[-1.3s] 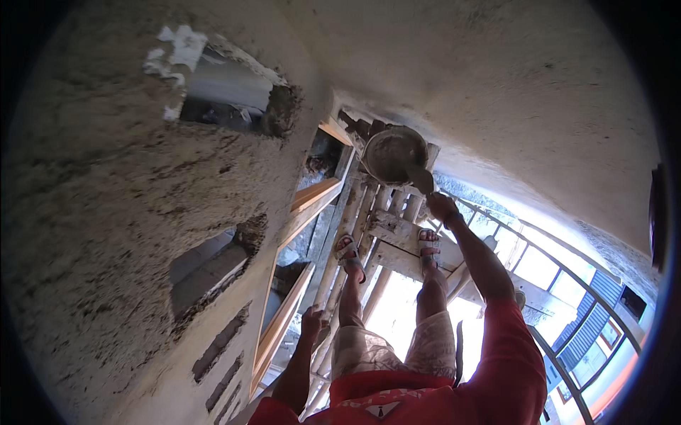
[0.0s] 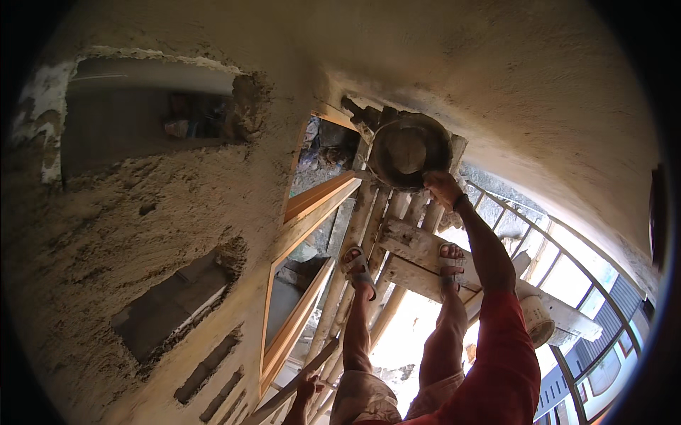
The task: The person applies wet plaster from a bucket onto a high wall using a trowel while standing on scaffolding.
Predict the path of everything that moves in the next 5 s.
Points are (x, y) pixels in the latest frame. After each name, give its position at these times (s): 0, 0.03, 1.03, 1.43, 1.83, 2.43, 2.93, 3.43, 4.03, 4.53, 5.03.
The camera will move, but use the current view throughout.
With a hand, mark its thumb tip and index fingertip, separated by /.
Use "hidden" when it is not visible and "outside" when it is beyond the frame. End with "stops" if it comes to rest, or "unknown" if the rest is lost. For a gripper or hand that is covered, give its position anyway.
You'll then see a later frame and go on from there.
wooden-handled metal trowel: (418, 176) (419, 176) hidden hidden (497, 159) (448, 167) (416, 160) (422, 178) (506, 188) hidden hidden
left hand: (316, 375)/(314, 370) (316, 374)/(313, 369) (263, 335)/(260, 323) (277, 330)/(277, 322) (281, 347)/(279, 339) (330, 395)/(330, 389) (335, 405)/(334, 402) (322, 391)/(321, 386) (302, 359)/(301, 349) (273, 341)/(271, 329) (275, 341)/(276, 334)

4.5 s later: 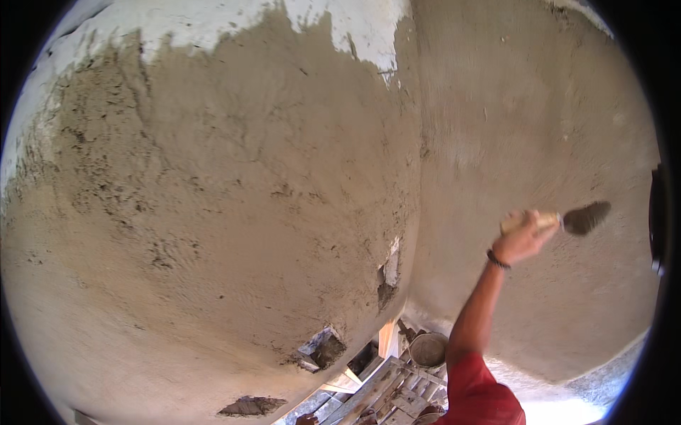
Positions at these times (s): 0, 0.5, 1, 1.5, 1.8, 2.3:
wooden-handled metal trowel: (569, 220) (466, 226) (450, 364) (448, 355) (431, 359) (431, 356)
left hand: (318, 415)/(315, 411) (314, 418)/(313, 417) outside outside outside outside
right hand: (537, 212)/(555, 215) (456, 265)/(463, 248) (447, 378)/(447, 378) (441, 363)/(444, 364) (428, 367)/(431, 369) (438, 363)/(437, 366)

